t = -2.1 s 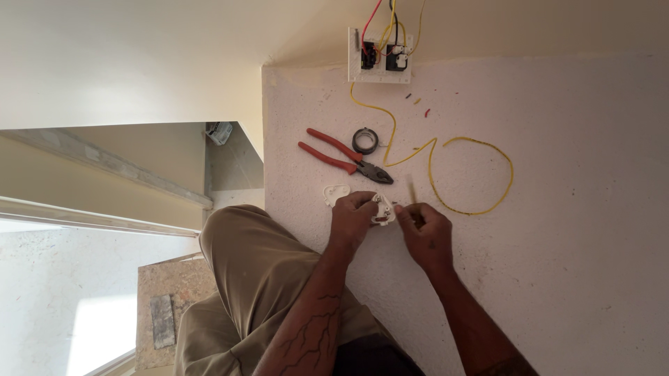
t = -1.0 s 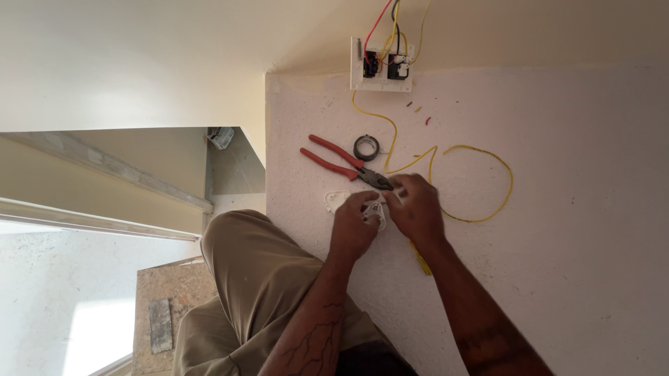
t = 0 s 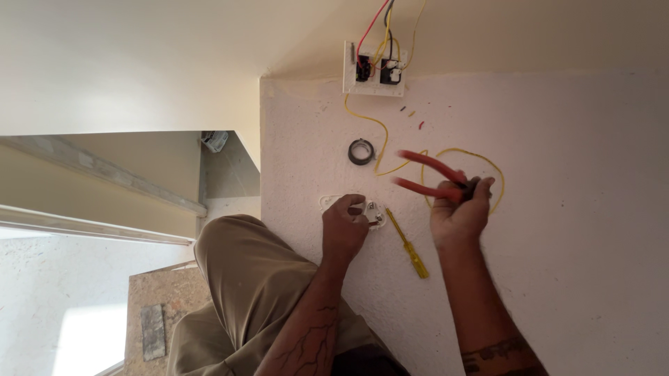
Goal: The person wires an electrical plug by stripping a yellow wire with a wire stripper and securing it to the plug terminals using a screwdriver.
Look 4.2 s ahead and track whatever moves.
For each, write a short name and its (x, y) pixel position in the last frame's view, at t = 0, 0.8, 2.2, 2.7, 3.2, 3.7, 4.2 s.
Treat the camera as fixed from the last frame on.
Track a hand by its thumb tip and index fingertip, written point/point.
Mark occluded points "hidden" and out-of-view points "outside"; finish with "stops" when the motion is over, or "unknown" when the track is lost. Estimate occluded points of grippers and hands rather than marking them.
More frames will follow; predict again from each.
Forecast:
red-handled pliers: (452, 186) (491, 209) (454, 209) (390, 202) (381, 202) (396, 214) (386, 216)
loose yellow wire: (422, 175) (422, 175) (366, 174) (367, 178) (363, 198) (330, 167) (327, 168)
left hand: (359, 215)/(360, 197) (385, 199)/(389, 189) (343, 137)/(366, 117) (364, 152)/(365, 150) (361, 168)/(362, 165) (348, 178)/(347, 174) (361, 178)/(357, 180)
right hand: (492, 175)/(473, 175) (472, 202)/(486, 209) (445, 198)/(439, 194) (382, 220)/(370, 218) (370, 217)/(363, 225) (390, 218)/(378, 220) (377, 232)/(366, 232)

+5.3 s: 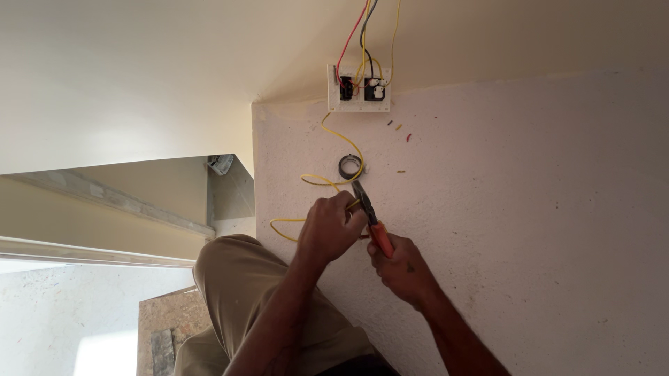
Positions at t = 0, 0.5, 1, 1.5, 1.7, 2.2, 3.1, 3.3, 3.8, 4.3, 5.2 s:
red-handled pliers: (375, 227) (381, 220) (417, 194) (416, 197) (421, 202) stops
left hand: (361, 209)/(349, 215) (361, 204)/(341, 217) (353, 203)/(341, 210) (361, 210)/(362, 206) (365, 220)/(365, 215) (357, 222)/(356, 223) (351, 224)/(359, 221) (352, 227)/(359, 224) (352, 225)/(359, 222) (356, 229)/(362, 227) (353, 221)/(357, 219)
right hand: (368, 247)/(371, 255) (380, 238)/(380, 245) (407, 215)/(423, 209) (386, 221)/(399, 193) (375, 219)/(373, 206) (372, 225)/(373, 240) (376, 228)/(371, 234) (372, 241)/(379, 222) (375, 228)/(376, 239) (379, 230)/(384, 235) (375, 226)/(369, 233)

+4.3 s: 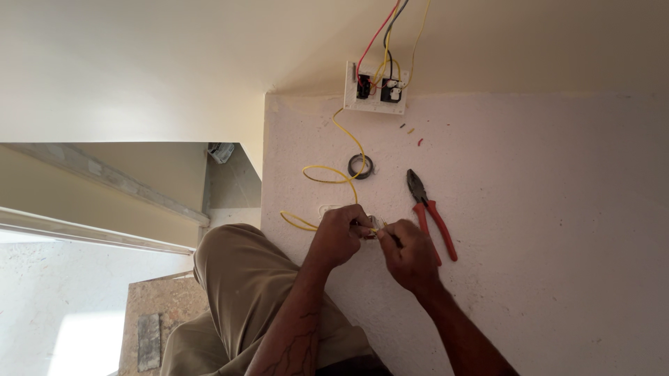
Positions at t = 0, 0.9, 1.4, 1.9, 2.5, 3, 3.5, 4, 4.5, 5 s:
yellow screwdriver: (417, 268) (417, 268) (417, 268) (417, 268) (417, 268) (400, 235) (395, 240) (393, 243) (407, 230) (391, 221)
white three-pin plug body: (371, 227) (371, 227) (371, 227) (371, 227) (371, 227) (371, 227) (372, 222) (373, 221) (374, 222) (381, 216)
left hand: (358, 229)/(364, 228) (356, 220)/(360, 219) (365, 227)/(367, 223) (366, 226)/(368, 223) (365, 225)/(361, 220) (374, 240)/(361, 211) (383, 237)/(369, 216) (381, 237)/(366, 216) (374, 230)/(361, 222) (370, 222)/(372, 214)
right hand: (381, 232)/(386, 238) (378, 228)/(371, 235) (384, 225)/(382, 223) (380, 228)/(377, 225) (381, 225)/(387, 222) (409, 242)/(414, 239) (415, 249)/(424, 239) (413, 251)/(422, 242) (417, 244)/(423, 242) (396, 228)/(395, 222)

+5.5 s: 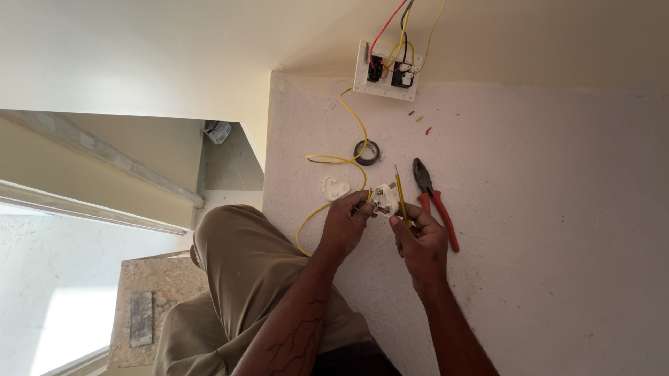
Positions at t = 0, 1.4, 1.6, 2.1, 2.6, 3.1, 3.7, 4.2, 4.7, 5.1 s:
white three-pin plug body: (386, 201) (388, 203) (388, 203) (392, 211) (392, 216) (391, 215) (397, 217) (396, 211) stops
left hand: (371, 206)/(375, 194) (373, 203)/(383, 209) (370, 202)/(380, 211) (377, 212)/(382, 217) (379, 218)/(380, 220) (379, 219)/(377, 213) (384, 227)/(382, 208) (384, 219)/(382, 208) (385, 221)/(382, 207) (381, 216)/(381, 205)
right hand: (391, 217)/(395, 207) (399, 215)/(397, 211) (401, 214)/(397, 211) (414, 213)/(399, 224) (410, 219)/(399, 226) (409, 221)/(401, 220) (398, 228)/(403, 210) (400, 223)/(401, 214) (397, 226)/(397, 216) (395, 225)/(396, 217)

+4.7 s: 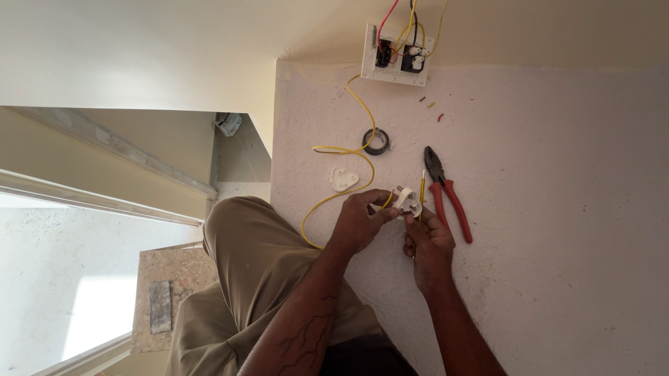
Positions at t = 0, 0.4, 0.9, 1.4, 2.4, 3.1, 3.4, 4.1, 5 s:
yellow screwdriver: (421, 207) (421, 207) (427, 206) (425, 205) (422, 206) (424, 205) (419, 211) (378, 228) (371, 227)
white three-pin plug body: (407, 202) (405, 202) (400, 206) (400, 204) (401, 203) (401, 204) (397, 202) (385, 194) (383, 194)
left hand: (395, 212)/(393, 198) (391, 207)/(391, 196) (383, 206)/(386, 196) (384, 206)/(387, 196) (386, 204)/(387, 194) (388, 205)/(386, 194) (391, 214)/(389, 203) (373, 187)/(387, 192) (365, 189)/(385, 188)
right hand: (408, 216)/(408, 206) (406, 216)/(407, 208) (400, 220)/(406, 212) (399, 220)/(405, 212) (400, 219)/(403, 211) (398, 220)/(405, 211) (394, 222)/(402, 211) (376, 235)/(378, 214) (374, 236)/(373, 218)

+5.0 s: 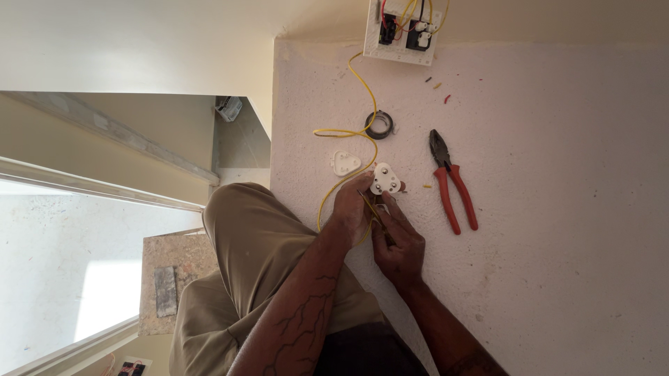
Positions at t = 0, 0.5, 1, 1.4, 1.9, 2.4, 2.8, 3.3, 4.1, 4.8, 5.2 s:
yellow screwdriver: (374, 213) (376, 214) (383, 215) (396, 201) (410, 191) (410, 183) (412, 207) stops
white three-pin plug body: (386, 180) (385, 179) (388, 179) (393, 181) (392, 184) (378, 172) stops
left hand: (368, 175)/(388, 174) (366, 174)/(387, 174) (374, 173)/(385, 176) (385, 176)/(389, 183) (382, 176)/(375, 167) (387, 188)/(377, 168) (381, 182)/(371, 163) (378, 181)/(370, 163) (378, 183)/(370, 164) (378, 183)/(371, 168) (377, 183)/(372, 171)
right hand: (376, 222)/(376, 204) (376, 223)/(376, 204) (379, 220)/(384, 200) (385, 204)/(394, 192) (403, 192)/(393, 195) (407, 190)/(402, 182) (409, 213)/(419, 205) (420, 216)/(426, 206) (423, 212)/(421, 212) (414, 217)/(417, 213) (420, 215)/(418, 214)

